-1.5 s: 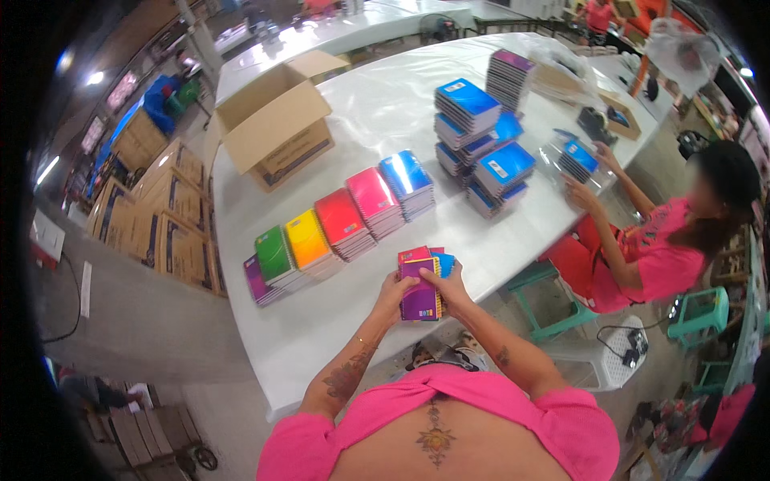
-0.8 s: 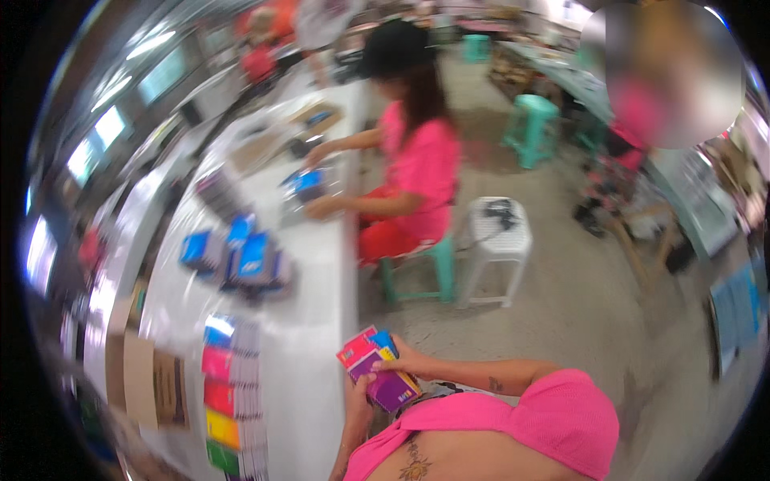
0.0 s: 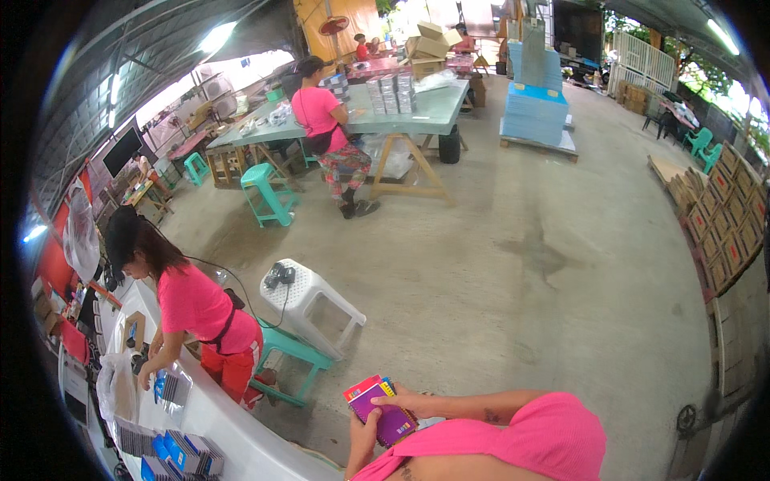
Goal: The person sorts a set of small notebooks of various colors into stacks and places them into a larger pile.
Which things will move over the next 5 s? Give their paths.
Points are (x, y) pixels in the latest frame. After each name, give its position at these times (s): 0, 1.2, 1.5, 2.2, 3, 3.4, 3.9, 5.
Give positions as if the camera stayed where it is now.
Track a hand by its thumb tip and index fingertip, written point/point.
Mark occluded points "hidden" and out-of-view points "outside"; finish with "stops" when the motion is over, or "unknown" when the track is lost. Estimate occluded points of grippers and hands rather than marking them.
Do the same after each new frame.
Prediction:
bundle of assorted small notebooks: (380, 410) (495, 404) (484, 410) (462, 442) outside outside stops
left hand: (377, 411)/(369, 403) (491, 406)/(470, 397) (485, 405)/(461, 399) (462, 435)/(435, 449) outside outside outside outside
right hand: (373, 399)/(378, 395) (488, 394)/(480, 386) (474, 404)/(462, 402) (447, 432)/(438, 434) outside outside outside outside

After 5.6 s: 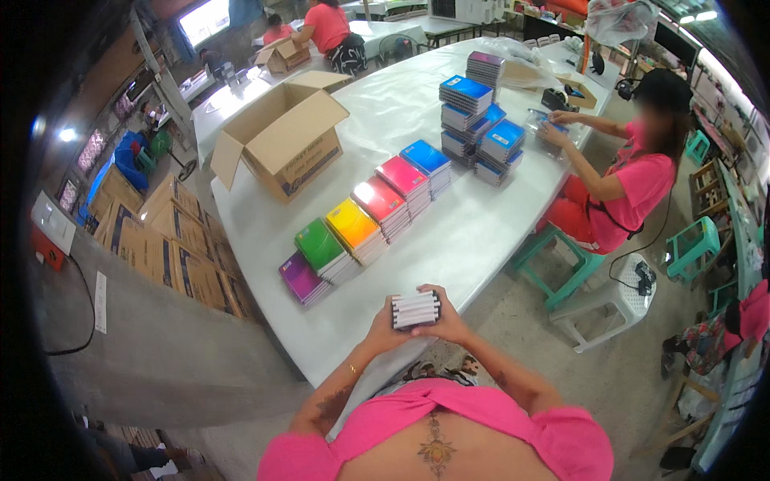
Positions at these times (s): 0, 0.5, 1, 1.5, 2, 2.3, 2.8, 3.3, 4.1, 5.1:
bundle of assorted small notebooks: (415, 310) (431, 308) (475, 289) (512, 133) (500, 132) (509, 122) stops
blue spiral notebook: (425, 156) (425, 156) (425, 156) (425, 156) (425, 156) (425, 156) (473, 221) (486, 218) (486, 218) hidden
pink spiral notebook: (402, 174) (402, 174) (402, 174) (402, 174) (402, 174) (400, 175) (445, 202) (465, 230) (465, 230) hidden
pink spiral notebook: hidden hidden hidden hidden hidden hidden (409, 171) (402, 174) (412, 148) hidden
red spiral notebook: (378, 197) (378, 197) (378, 197) (378, 197) (378, 197) (378, 197) (378, 197) (376, 197) (387, 176) (470, 214)
left hand: (421, 331)/(404, 302) (441, 324)/(420, 278) (462, 303)/(463, 274) (487, 223)/(476, 199) (474, 237)/(459, 218) (427, 200)/(415, 180) (461, 229)/(457, 214) (390, 220)/(380, 207) (381, 201)/(373, 194) (362, 250)/(344, 246)
right hand: (414, 334)/(424, 291) (418, 328)/(426, 292) (491, 265)/(459, 287) (532, 132)/(531, 138) (517, 131)/(524, 143) (466, 166)/(469, 145) (479, 235)/(471, 222) (412, 199)/(398, 188) (424, 156)/(416, 151) (423, 233)/(410, 241)

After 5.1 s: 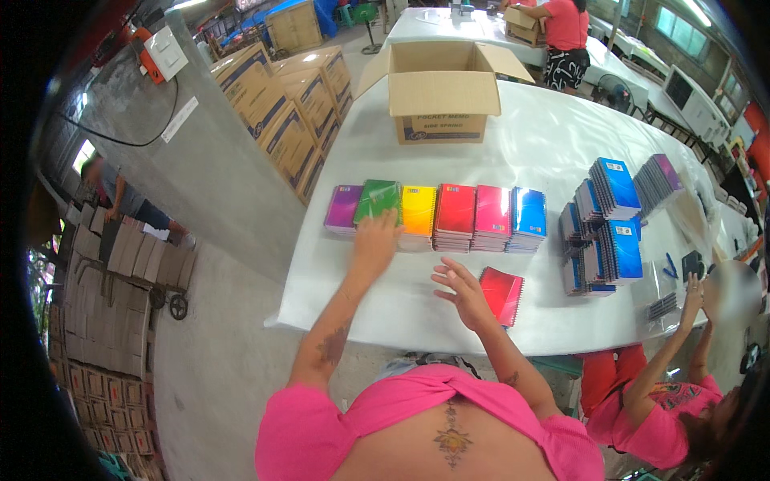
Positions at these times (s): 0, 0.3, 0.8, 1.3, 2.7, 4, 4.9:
green spiral notebook: (378, 201) (473, 267) (502, 300) (509, 286) hidden hidden hidden
yellow spiral notebook: (419, 210) (416, 208) (470, 305) (487, 329) (487, 329) hidden hidden
red spiral notebook: (455, 208) (455, 208) (455, 208) (454, 207) (489, 277) hidden hidden
green spiral notebook: hidden (377, 201) (377, 201) (375, 200) (494, 305) hidden hidden
purple spiral notebook: (344, 206) (344, 206) (344, 206) (344, 206) (397, 202) hidden hidden
left hand: (403, 235)/(394, 218) (419, 251)/(424, 235) (497, 276)/(476, 268) (391, 223)/(389, 204) (393, 213)/(393, 197) (478, 318)/(468, 276) (482, 326)/(481, 285)
right hand: (454, 270)/(443, 265) (487, 264)/(474, 260) (506, 302)/(524, 293) (467, 242)/(468, 220) (498, 306)/(518, 293) (475, 318)/(501, 280) (466, 325)/(482, 288)

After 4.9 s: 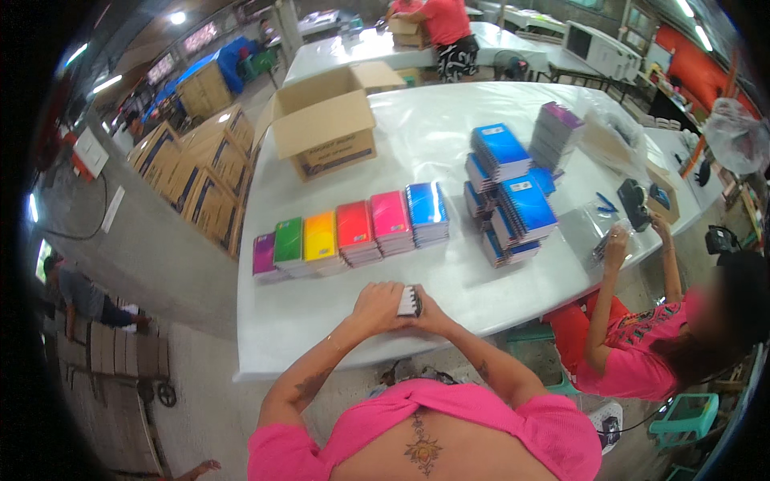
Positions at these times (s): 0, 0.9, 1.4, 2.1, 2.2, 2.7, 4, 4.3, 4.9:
bundle of assorted small notebooks: (408, 302) (535, 190) stops
blue spiral notebook: (426, 203) (426, 203) (426, 203) (416, 298) (422, 312) (421, 308) hidden hidden hidden
pink spiral notebook: (389, 214) (389, 214) (389, 214) (373, 254) (373, 278) (404, 305) (393, 300) (393, 300) hidden
yellow spiral notebook: (319, 236) (319, 236) (319, 236) (319, 236) (319, 236) (319, 236) (411, 308) (415, 306) (385, 304)
green spiral notebook: (288, 239) (288, 239) (288, 239) (288, 239) (288, 239) (288, 239) (284, 243) (282, 216) (403, 307)
left hand: (411, 324)/(397, 287) (511, 210)/(526, 194) (442, 277)/(435, 244) (353, 272)/(354, 261) (355, 294)/(357, 285) (390, 321)/(392, 307) (286, 254)/(270, 254) (280, 239)/(271, 224) (388, 263)/(391, 237)
right hand: (400, 328)/(405, 289) (557, 179)/(546, 186) (501, 263)/(503, 251) (450, 287)/(438, 281) (446, 295)/(437, 284) (391, 257)/(388, 238) (432, 299)/(443, 277) (427, 304)/(441, 276) (428, 268)/(433, 250)

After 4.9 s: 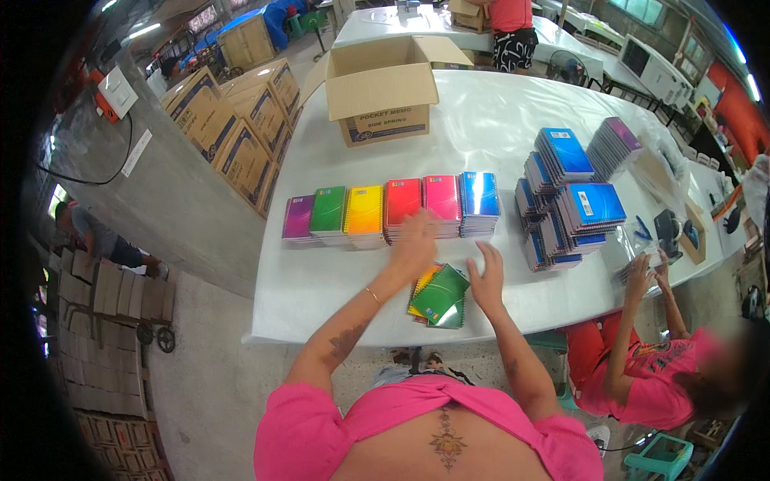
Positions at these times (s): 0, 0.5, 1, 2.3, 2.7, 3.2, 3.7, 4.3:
bundle of assorted small notebooks: hidden hidden hidden (446, 296) (443, 286) (441, 281) (440, 279) (445, 284)
pink spiral notebook: (442, 197) (444, 222) (456, 269) hidden hidden hidden hidden hidden
red spiral notebook: (403, 200) (387, 201) (439, 300) hidden hidden hidden hidden hidden
purple spiral notebook: (297, 216) (297, 216) (297, 216) (446, 295) (440, 287) hidden hidden hidden
left hand: (432, 246)/(440, 220) (379, 196)/(375, 177) (406, 235)/(400, 237) (436, 273)/(430, 253) (434, 287)/(423, 265) (433, 300)/(423, 254) (424, 298)/(416, 257) (441, 305)/(434, 262)
right hand: (471, 259)/(480, 242) (454, 261)/(449, 244) (492, 290)/(491, 280) (476, 292)/(479, 284) (439, 285)/(447, 271) (434, 305)/(460, 257) (434, 301)/(460, 257) (434, 303)/(465, 266)

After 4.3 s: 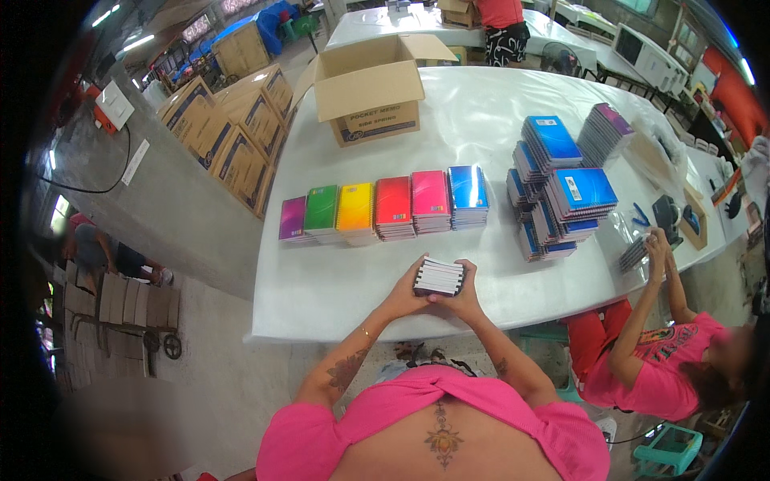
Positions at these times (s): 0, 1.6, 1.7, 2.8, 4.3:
bundle of assorted small notebooks: (439, 278) (452, 285) (461, 286) (553, 279) (559, 282)
left hand: (435, 299)/(427, 257) (457, 302)/(450, 270) (463, 304)/(457, 274) (462, 326)/(464, 304) (455, 326)/(460, 303)
right hand: (428, 298)/(458, 260) (459, 302)/(457, 281) (468, 300)/(459, 284) (571, 272)/(575, 268) (452, 298)/(454, 295)

